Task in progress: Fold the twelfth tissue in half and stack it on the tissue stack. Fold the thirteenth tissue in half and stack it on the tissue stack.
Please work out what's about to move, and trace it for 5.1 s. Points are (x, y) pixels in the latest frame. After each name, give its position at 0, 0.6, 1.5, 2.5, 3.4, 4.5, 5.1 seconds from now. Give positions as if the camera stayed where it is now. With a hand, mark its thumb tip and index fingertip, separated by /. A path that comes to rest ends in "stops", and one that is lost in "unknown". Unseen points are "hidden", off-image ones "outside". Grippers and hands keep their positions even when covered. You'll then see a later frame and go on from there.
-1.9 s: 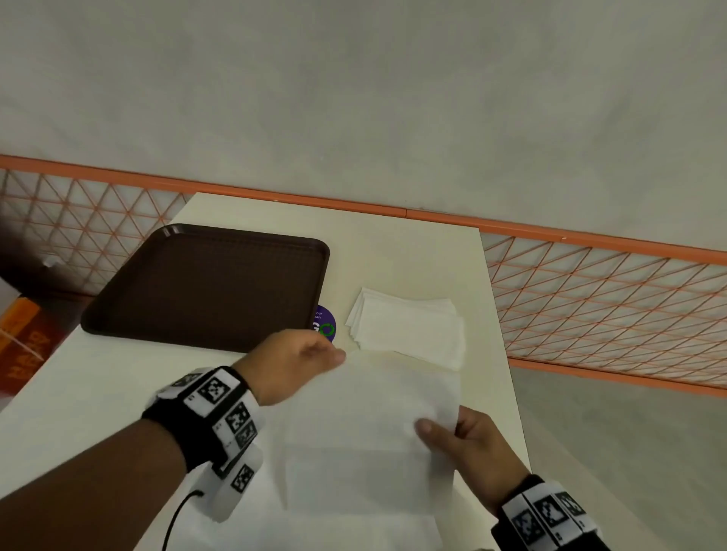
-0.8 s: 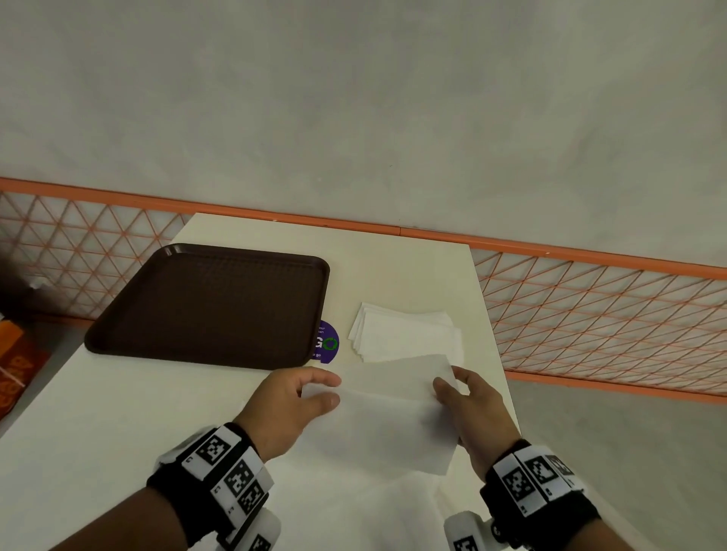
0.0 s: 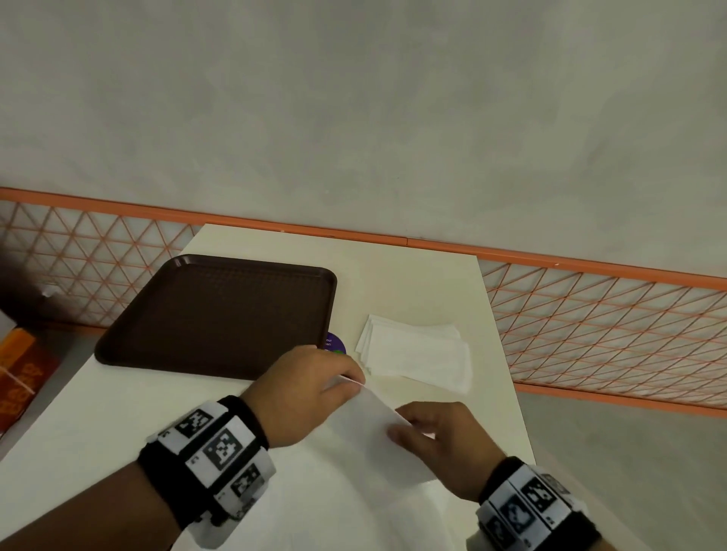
white paper tissue: (373, 434) (403, 405) (413, 350) (420, 346) stops
white paper tissue: hidden hidden (347, 399) (371, 443) (385, 421) (379, 423) (397, 392)
left hand: (362, 378)/(366, 381) (333, 380)/(335, 390) (371, 440)/(363, 423) (377, 381)/(375, 380) (340, 407)/(343, 369) (383, 377)/(387, 375) (351, 363)/(357, 357)
right hand: (392, 426)/(385, 430) (451, 392)/(448, 400) (447, 350)/(455, 351) (416, 430)/(408, 434) (442, 371)/(454, 351) (388, 410)/(386, 388) (439, 378)/(433, 379)

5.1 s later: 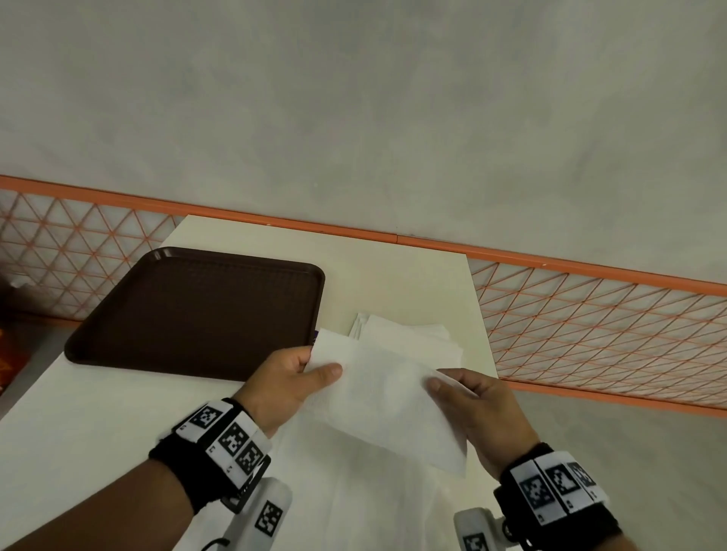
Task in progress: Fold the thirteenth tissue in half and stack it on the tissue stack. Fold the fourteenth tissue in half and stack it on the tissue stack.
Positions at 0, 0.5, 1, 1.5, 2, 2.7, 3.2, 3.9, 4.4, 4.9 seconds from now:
white paper tissue: (386, 399) (418, 348) (410, 345) (408, 341) (408, 341) (408, 341) (408, 341) (408, 341) hidden hidden
white paper tissue: hidden (366, 457) (366, 457) (365, 456) (360, 414) (359, 391) (365, 389) (381, 392) (412, 348) (404, 341)
left hand: (338, 367)/(345, 360) (335, 373)/(336, 383) (364, 409)/(360, 379) (369, 391)/(364, 385) (369, 359)/(366, 359) (298, 353)/(298, 316) (314, 366)/(317, 361) (355, 367)/(350, 340) (347, 342)/(346, 349) (378, 463)/(370, 436)
right hand: (429, 383)/(422, 384) (465, 345)/(461, 345) (450, 340)/(448, 343) (443, 344)/(459, 334) (443, 367)/(417, 398) (412, 399)/(428, 358) (427, 395)/(429, 391) (406, 377)/(405, 386) (441, 333)/(441, 340) (429, 343)/(442, 330)

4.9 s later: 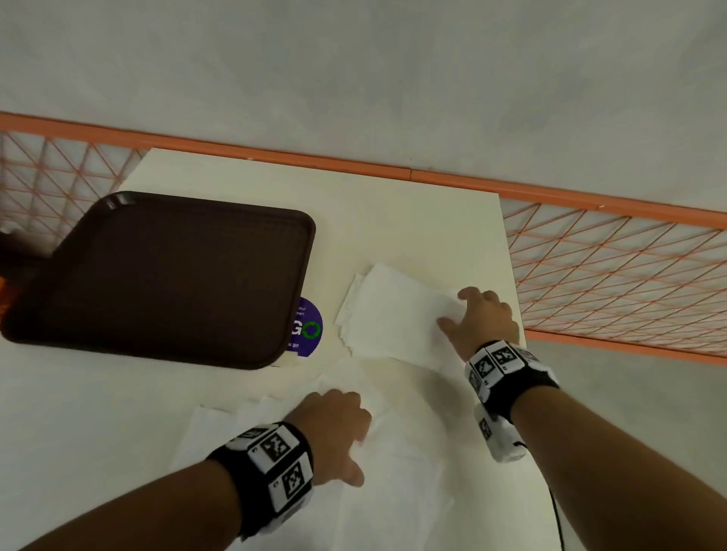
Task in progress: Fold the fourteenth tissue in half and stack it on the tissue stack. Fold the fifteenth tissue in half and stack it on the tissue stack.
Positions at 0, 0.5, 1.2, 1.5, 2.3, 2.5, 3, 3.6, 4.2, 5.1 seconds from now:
white paper tissue: (409, 318) (403, 344) (403, 344) (403, 344) (403, 344) (403, 344) (403, 344) (403, 344) hidden hidden
white paper tissue: (324, 494) outside (294, 543) outside outside outside outside (383, 429) (408, 321) (382, 400)
left hand: (368, 476)/(361, 436) (353, 456)/(348, 446) (277, 390)/(290, 348) (272, 406)/(278, 377) (254, 390)/(255, 388) (282, 397)/(286, 401) (308, 438)/(318, 374) (310, 371)/(313, 383) (373, 445)/(375, 406) (283, 322)/(287, 321)
right hand: (442, 318)/(461, 300) (422, 414)/(429, 416) (398, 421)/(435, 369) (389, 459)/(420, 368) (423, 419)/(420, 418) (395, 448)/(415, 366) (377, 425)/(380, 428) (454, 358)/(447, 359) (456, 318)/(459, 319) (495, 369)/(413, 382)

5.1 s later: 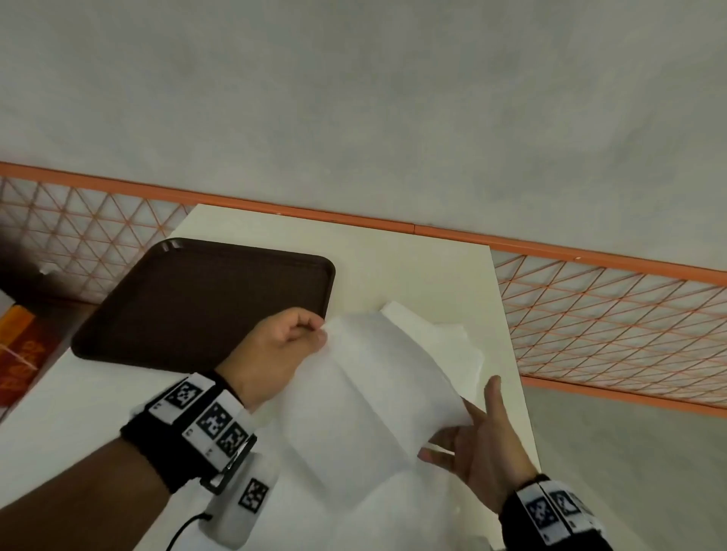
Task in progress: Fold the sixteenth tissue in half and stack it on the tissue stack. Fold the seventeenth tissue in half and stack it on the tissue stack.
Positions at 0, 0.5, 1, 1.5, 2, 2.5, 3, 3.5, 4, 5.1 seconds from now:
white paper tissue: (369, 403) (360, 399) (364, 404) (350, 413) (374, 419) (421, 346) stops
white paper tissue: hidden hidden hidden hidden hidden hidden hidden (390, 433) (364, 412) (308, 460)
left hand: (325, 333)/(328, 331) (294, 373)/(305, 342) (314, 389)/(320, 373) (344, 382)/(350, 382) (319, 357)/(326, 354) (360, 390)/(358, 396) (392, 453)/(395, 423) (387, 418)/(386, 414) (310, 353)/(307, 344) (328, 389)/(333, 395)
right hand: (488, 375)/(423, 392) (425, 398)/(437, 356) (436, 376)/(456, 347) (361, 402)/(358, 401) (432, 396)/(428, 403) (464, 337)/(462, 342) (452, 346)/(462, 349) (446, 366)/(449, 381) (440, 405)/(424, 388) (411, 409)/(422, 373)

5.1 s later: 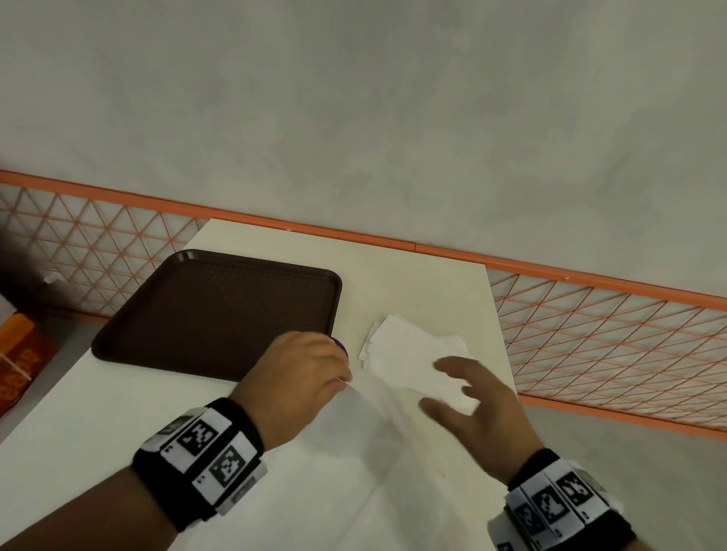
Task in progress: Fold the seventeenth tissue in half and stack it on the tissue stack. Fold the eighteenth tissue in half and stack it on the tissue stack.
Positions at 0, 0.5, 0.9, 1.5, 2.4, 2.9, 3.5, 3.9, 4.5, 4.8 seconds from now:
white paper tissue: (358, 415) (392, 388) (427, 334) (424, 334) (432, 339) (432, 339) (432, 339) (432, 339) (432, 339) hidden
white paper tissue: hidden hidden hidden hidden (375, 403) (370, 402) (379, 398) (378, 421) (414, 384) (423, 343)
left hand: (350, 381)/(352, 388) (335, 357)/(346, 354) (365, 409)/(361, 414) (404, 460)/(403, 447) (344, 341)/(347, 331) (325, 359)/(334, 344) (336, 365)/(337, 362) (380, 387)/(381, 387) (342, 387)/(346, 398) (389, 446)/(386, 426)
right hand: (422, 403)/(431, 371) (437, 396)/(426, 395) (465, 344)/(459, 345) (448, 363)/(453, 360) (458, 391)/(419, 396) (422, 402)/(425, 372) (441, 404)/(450, 409) (384, 415)/(381, 420) (458, 369)/(452, 375) (461, 344)/(458, 349)

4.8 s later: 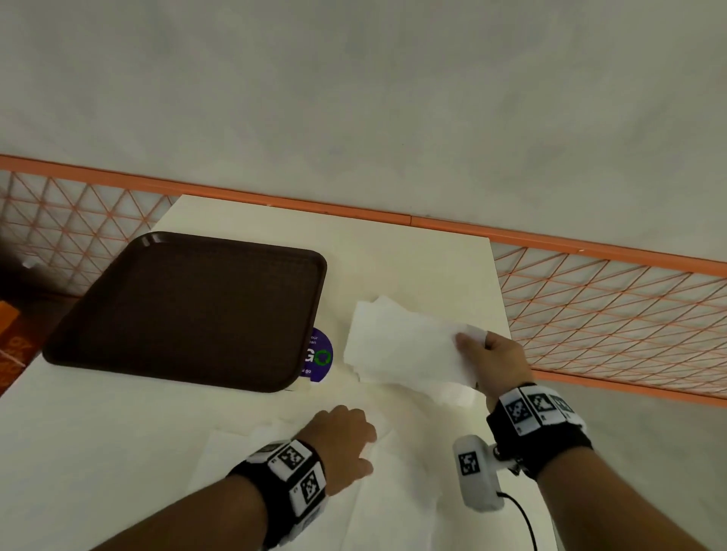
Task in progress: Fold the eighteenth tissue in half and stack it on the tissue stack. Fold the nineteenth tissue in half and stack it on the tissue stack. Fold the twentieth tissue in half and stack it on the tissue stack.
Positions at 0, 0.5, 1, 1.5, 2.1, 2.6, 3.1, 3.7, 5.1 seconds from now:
white paper tissue: hidden hidden (388, 493) (365, 437) (361, 447) (356, 435) (336, 432) (354, 434) (411, 348)
left hand: (373, 457)/(373, 431) (376, 461)/(375, 433) (388, 469)/(380, 456) (364, 371)/(364, 379) (293, 379)/(301, 360) (292, 399)/(295, 387) (291, 388)/(299, 384) (294, 375)/(302, 377) (386, 448)/(390, 426)
right hand: (458, 338)/(454, 344) (444, 348)/(453, 352) (454, 342)/(497, 345) (456, 409)/(413, 429) (426, 404)/(447, 367) (417, 430)/(415, 416) (418, 431)/(428, 397) (420, 421)/(410, 424) (452, 348)/(473, 335)

